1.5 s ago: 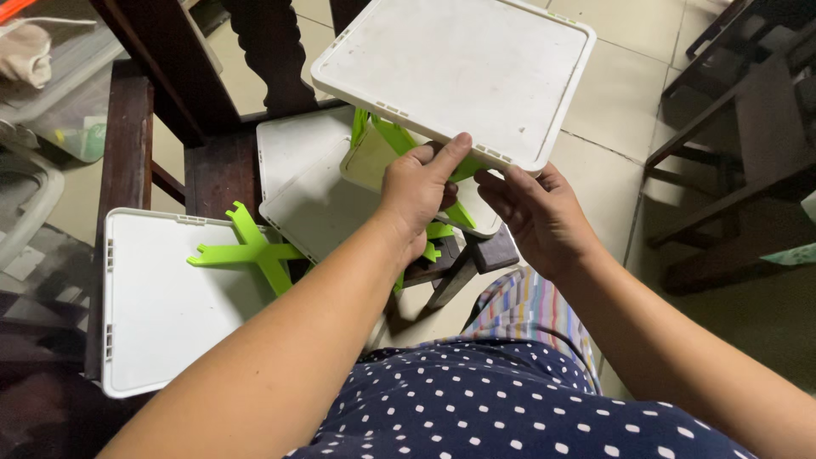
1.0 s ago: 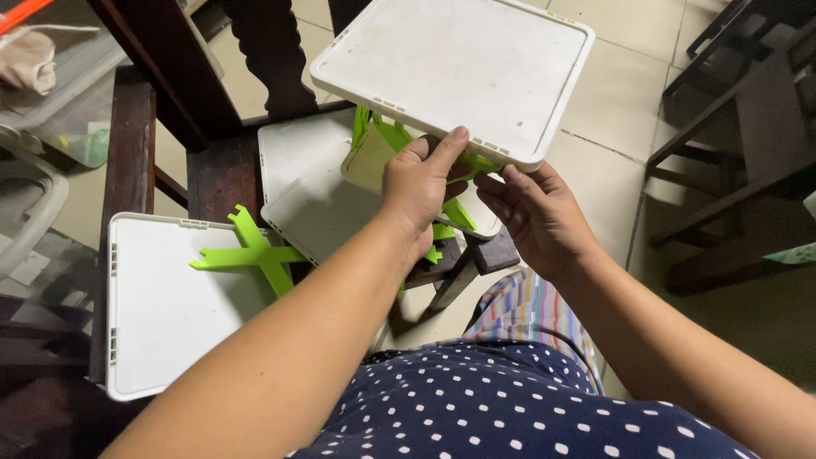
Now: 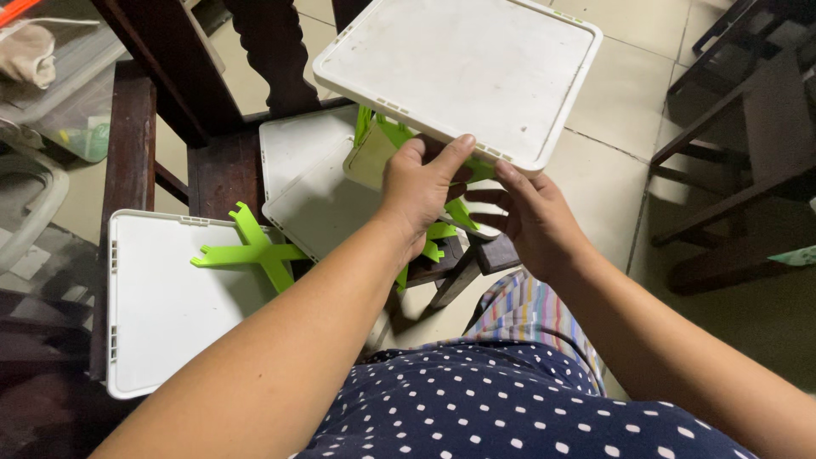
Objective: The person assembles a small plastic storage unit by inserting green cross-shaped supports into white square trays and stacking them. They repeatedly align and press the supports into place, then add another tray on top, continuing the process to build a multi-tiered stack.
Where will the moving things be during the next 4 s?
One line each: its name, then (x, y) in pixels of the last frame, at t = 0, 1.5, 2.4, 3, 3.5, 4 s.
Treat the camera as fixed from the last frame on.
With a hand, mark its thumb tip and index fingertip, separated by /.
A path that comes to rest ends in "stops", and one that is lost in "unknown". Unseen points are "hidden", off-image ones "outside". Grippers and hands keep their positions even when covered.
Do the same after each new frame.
white tray stack with green cross supports: (451, 94) (446, 93) (454, 107) (448, 107) (444, 105) (440, 106)
left hand: (470, 137)/(464, 148) (468, 134)/(470, 169) (353, 149)/(347, 143) (378, 120)/(399, 134) (393, 133)/(419, 142) (408, 139)/(431, 144)
right hand: (511, 162)/(476, 163) (514, 140)/(442, 165) (545, 142)/(472, 170) (565, 108)/(501, 153) (468, 221)/(482, 187) (473, 150)/(487, 136)

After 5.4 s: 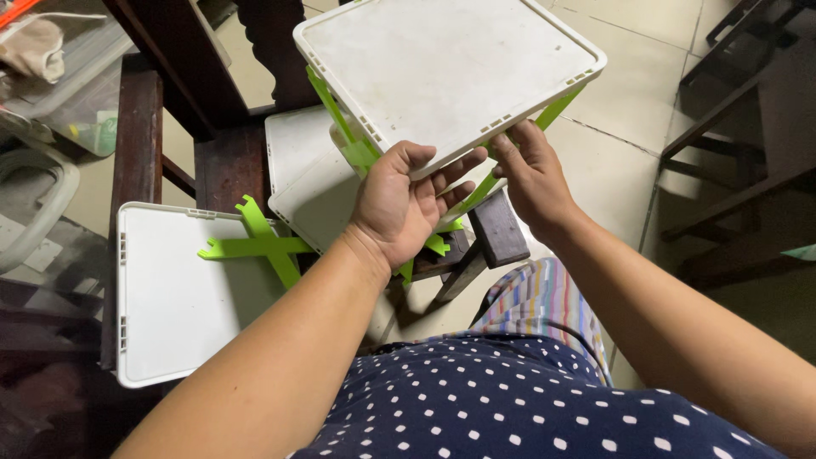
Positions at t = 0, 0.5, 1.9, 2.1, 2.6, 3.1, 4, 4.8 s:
white tray stack with green cross supports: (446, 102) (444, 101) (448, 98) (448, 92) (358, 111) (341, 177) (348, 187) (342, 186)
left hand: (427, 147)/(448, 151) (428, 144)/(442, 150) (417, 138)/(436, 146) (404, 97)/(426, 112) (442, 69)/(452, 53) (393, 131)/(402, 108) (417, 145)/(419, 140) (323, 124)/(346, 138)
right hand: (498, 136)/(488, 127) (500, 132)/(487, 128) (482, 148)/(483, 131) (482, 171)/(499, 132) (437, 121)/(439, 112) (406, 235)/(393, 177) (458, 203)/(444, 118) (388, 271)/(378, 164)

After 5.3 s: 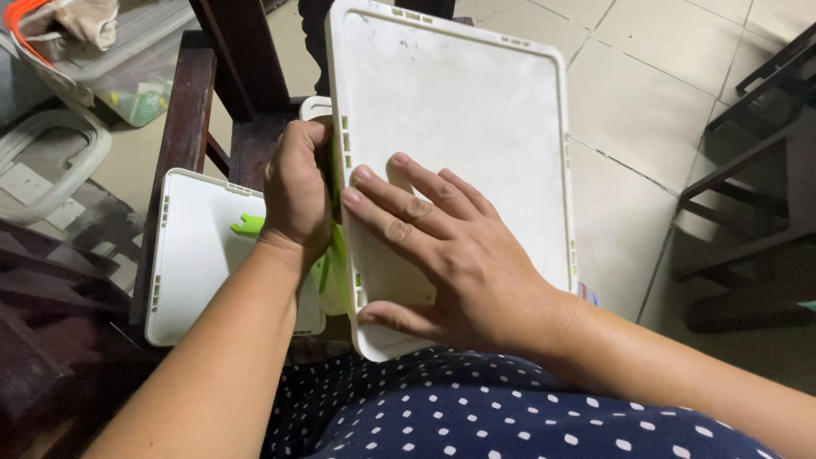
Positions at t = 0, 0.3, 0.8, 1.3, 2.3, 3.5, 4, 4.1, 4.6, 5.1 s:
white tray stack with green cross supports: (433, 185) (432, 180) (329, 181) (332, 195) (367, 207) (399, 218) (378, 202) (381, 200) (378, 183) (388, 176)
left hand: (326, 140)/(334, 145) (316, 128)/(339, 145) (420, 138)/(410, 150) (448, 184)/(410, 176) (377, 117)/(378, 126) (376, 126)/(387, 167) (368, 127)/(360, 169) (372, 128)/(360, 173) (379, 107)/(346, 160) (365, 67)/(352, 138)
right hand: (366, 318)/(349, 195) (359, 320)/(344, 195) (450, 168)/(446, 112) (464, 164)/(463, 129) (447, 173)/(456, 112) (406, 131)/(407, 96) (414, 147)/(420, 116) (417, 147)/(421, 114) (440, 132)/(447, 99) (419, 74)/outside

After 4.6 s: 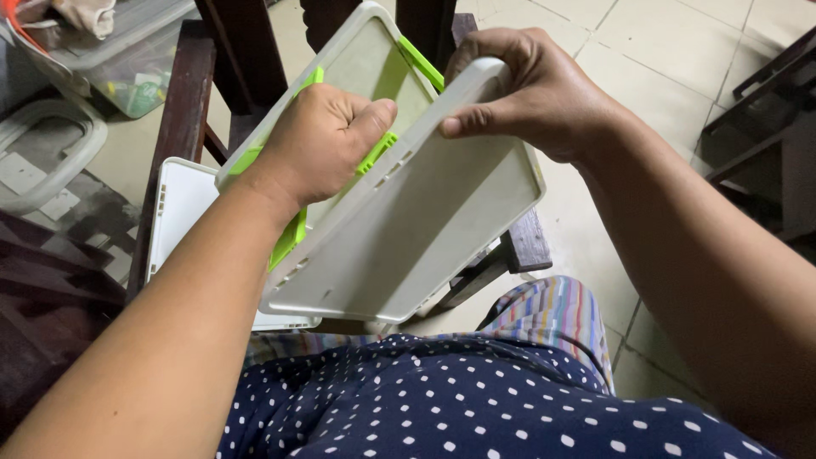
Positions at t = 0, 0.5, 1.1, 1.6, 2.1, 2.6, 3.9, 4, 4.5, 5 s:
white tray stack with green cross supports: (385, 181) (394, 174) (363, 187) (352, 190) (363, 190) (384, 180) (415, 203) (417, 208) (415, 211) (411, 213)
left hand: (389, 106)/(355, 157) (377, 66)/(361, 135) (421, 147)/(416, 147) (440, 156)/(429, 163) (445, 165)/(436, 166) (431, 120)/(418, 148) (419, 114)/(418, 158) (424, 119)/(419, 165) (408, 139)/(395, 177) (416, 145)/(399, 186)
right hand: (449, 132)/(456, 101) (430, 75)/(459, 0) (444, 143)/(432, 99) (458, 153)/(454, 125) (468, 158)/(467, 128) (451, 172)/(457, 103) (486, 87)/(479, 74) (487, 114)/(476, 95) (482, 136)/(468, 112) (504, 141)/(480, 124)

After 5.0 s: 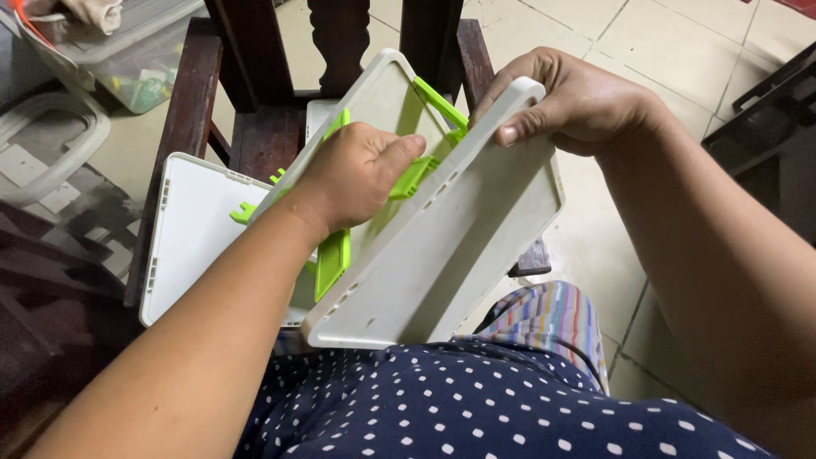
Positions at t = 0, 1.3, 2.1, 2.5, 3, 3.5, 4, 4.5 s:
white tray stack with green cross supports: (414, 210) (392, 198) (353, 179) (330, 183) (338, 184) (350, 188) (345, 187) (353, 186)
left hand: (420, 143)/(402, 183) (430, 129)/(405, 190) (423, 151)/(405, 158) (431, 156)/(411, 157) (435, 155)/(413, 160) (443, 154)/(418, 163) (445, 152)/(420, 159) (448, 155)/(424, 154)
right hand: (508, 140)/(484, 123) (492, 117)/(472, 79) (443, 149)/(445, 110) (451, 158)/(447, 130) (451, 167)/(451, 132) (464, 162)/(471, 116) (461, 167)/(463, 120) (458, 180)/(470, 119)

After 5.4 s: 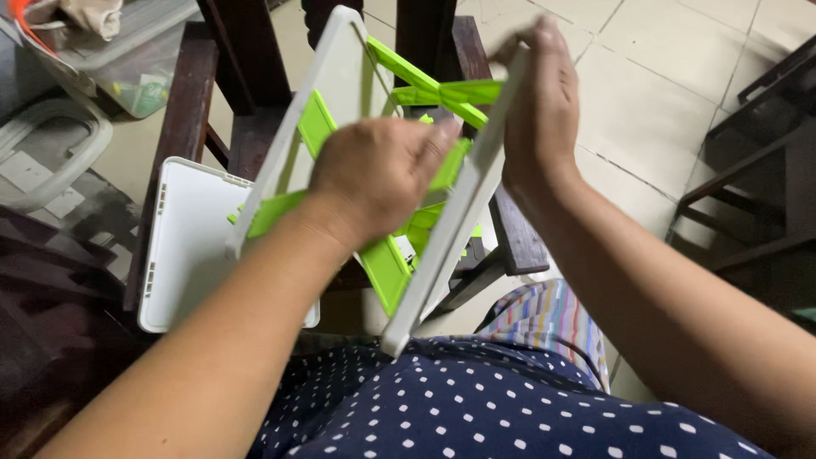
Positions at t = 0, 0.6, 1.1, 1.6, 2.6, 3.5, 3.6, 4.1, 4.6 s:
white tray stack with green cross supports: (383, 179) (393, 202) (388, 185) (425, 201) (395, 190) (411, 175) (405, 171) (405, 152) (424, 134)
left hand: (454, 130)/(430, 175) (495, 162)/(460, 199) (391, 110)/(364, 174) (321, 114)/(350, 124) (250, 147)/(292, 153) (336, 142)/(331, 141) (342, 153)/(321, 138) (348, 172)/(331, 138) (346, 151)/(340, 102)
right hand: (550, 27)/(513, 44) (572, 57)/(533, 82) (518, 94)/(525, 69) (527, 128)/(509, 138) (519, 147)/(486, 172) (491, 168)/(479, 160) (472, 172)/(464, 152) (480, 168)/(484, 139) (495, 161)/(501, 125)

